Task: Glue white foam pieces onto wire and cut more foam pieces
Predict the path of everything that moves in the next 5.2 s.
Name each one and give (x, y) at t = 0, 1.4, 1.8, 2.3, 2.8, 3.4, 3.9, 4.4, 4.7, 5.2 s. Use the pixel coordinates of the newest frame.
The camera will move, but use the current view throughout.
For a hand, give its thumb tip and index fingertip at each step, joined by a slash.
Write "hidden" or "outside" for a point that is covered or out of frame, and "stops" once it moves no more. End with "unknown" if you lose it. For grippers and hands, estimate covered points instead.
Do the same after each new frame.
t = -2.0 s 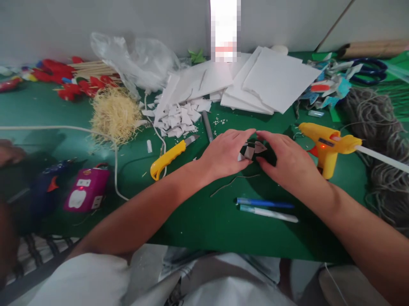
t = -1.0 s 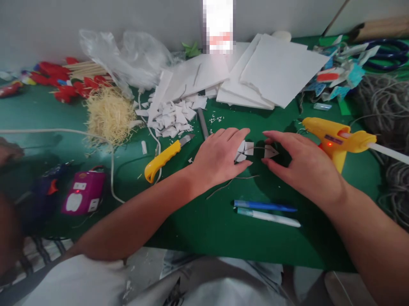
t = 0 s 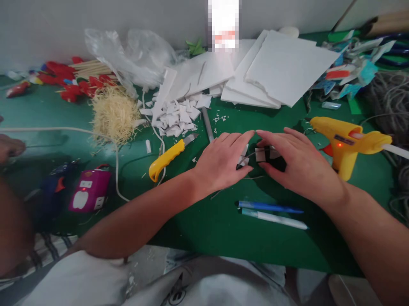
thin wire: (251, 154) (253, 152) (254, 151) (255, 150) (254, 149) (246, 156) (242, 157) (241, 156) (242, 156) (238, 157)
small square white foam piece: (244, 161) hidden hidden hidden hidden (238, 157) (237, 153) (236, 152) stops
left hand: (247, 164)/(251, 134) (240, 153)/(256, 128) (244, 153)/(259, 130) (243, 151)/(258, 130) (242, 153)/(260, 129) (237, 161)/(246, 128) (233, 155)/(246, 132) (231, 154)/(245, 132) (230, 157)/(244, 134) (221, 161)/(232, 137)
right hand: (262, 159)/(253, 134) (262, 161)/(252, 139) (264, 161)/(254, 141) (266, 160)/(254, 141) (266, 158)/(254, 140) (259, 161)/(252, 142) (254, 158)/(242, 144) (252, 158)/(239, 144) (253, 160)/(240, 145) (247, 162)/(238, 151)

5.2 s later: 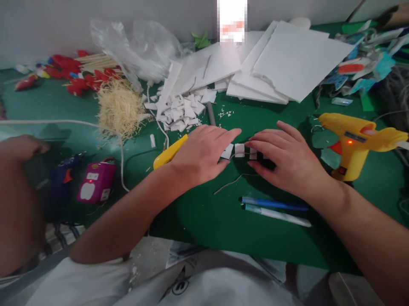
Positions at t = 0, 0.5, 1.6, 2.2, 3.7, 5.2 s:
thin wire: (243, 153) (240, 153) (235, 151) (232, 153) (247, 153) (271, 150)
small square white foam piece: (240, 150) (240, 150) (237, 151) (230, 155) (240, 154) hidden
left hand: (226, 157)/(237, 133) (232, 160)/(237, 139) (227, 160)/(236, 136) (226, 160)/(233, 146) (237, 154)/(251, 129) (263, 154)/(260, 147)
right hand: (252, 158)/(243, 147) (250, 161)/(240, 152) (241, 150)/(239, 153) (241, 152)/(238, 155) (258, 154)/(250, 114) (277, 152)/(266, 124)

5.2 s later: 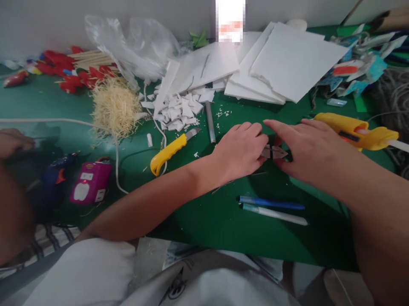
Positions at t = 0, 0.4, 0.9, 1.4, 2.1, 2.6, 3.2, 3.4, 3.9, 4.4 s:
yellow hot glue gun: (353, 135) (353, 135) (353, 135) (353, 135) (353, 135) (353, 135) (353, 135) (353, 135) (352, 138) (392, 153)
thin wire: (269, 150) (269, 149) (260, 147) stops
left hand: (261, 153)/(258, 147) (261, 152)/(258, 145) (249, 158)/(247, 148) (247, 150)/(246, 148) (247, 149)/(245, 146) (246, 153)/(244, 147) (246, 156)/(248, 142) (245, 157)/(248, 140) (245, 156)/(253, 132) (253, 152)/(255, 132)
right hand: (275, 151)/(264, 123) (273, 155)/(262, 126) (267, 152)/(264, 146) (266, 151)/(266, 151) (264, 153)/(260, 148) (263, 146)/(262, 147) (356, 208)/(366, 224) (350, 171)/(375, 175) (329, 149)/(334, 154) (344, 158)/(348, 158)

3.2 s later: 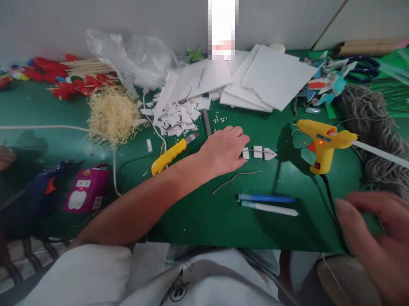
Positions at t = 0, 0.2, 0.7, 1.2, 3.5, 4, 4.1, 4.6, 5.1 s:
yellow hot glue gun: (325, 140) (325, 140) (324, 138) (352, 148) hidden (302, 172) stops
left hand: (241, 158)/(242, 145) (240, 158)/(242, 144) (240, 158)/(246, 137) (247, 153)/(248, 136) (253, 156)/(254, 152) (253, 157)/(254, 151) (253, 156)/(254, 151) (250, 151)/(251, 150) (247, 147)/(248, 155)
right hand: (331, 194)/(338, 205) (325, 166)/(343, 167) (308, 149)/(313, 153) (319, 155)/(323, 155) unknown

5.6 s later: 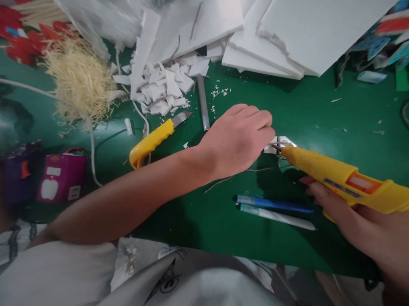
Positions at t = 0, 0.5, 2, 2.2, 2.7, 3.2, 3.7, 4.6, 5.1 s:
yellow hot glue gun: (342, 181) (340, 181) (338, 181) (338, 181) (348, 181) (344, 179) (349, 179) (362, 179) (373, 180)
left hand: (260, 135)/(259, 144) (265, 147)/(263, 144) (263, 145)/(267, 146) (264, 145)/(263, 148) (265, 145)/(264, 147) (265, 144)/(264, 148) (262, 144)/(278, 133) (259, 145)/(282, 131) (259, 148)/(284, 131)
right hand: (308, 185)/(304, 183) (308, 186)/(300, 180) (307, 186)/(303, 182) (307, 187)/(302, 181) (314, 192)/(308, 184) (318, 189)/(309, 178) (318, 190)/(308, 179) (325, 186)/(320, 180) unknown

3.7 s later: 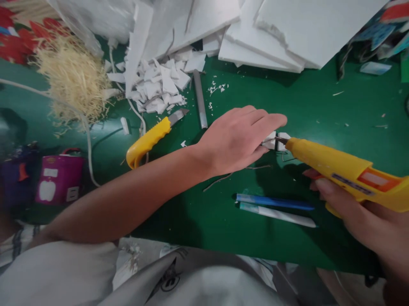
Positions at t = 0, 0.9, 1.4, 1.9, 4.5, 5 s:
yellow hot glue gun: (351, 175) (365, 174) (376, 176) (388, 178) (352, 168) (328, 169)
thin wire: (270, 139) (269, 139) (271, 139) (267, 142) (255, 142) (249, 142)
left hand: (261, 141)/(278, 129) (259, 142)/(282, 127) (259, 145)/(283, 126) (246, 147)/(267, 125) (245, 144)/(264, 124) (242, 140)/(242, 141)
right hand: (319, 186)/(308, 176) (326, 183)/(321, 176) unknown

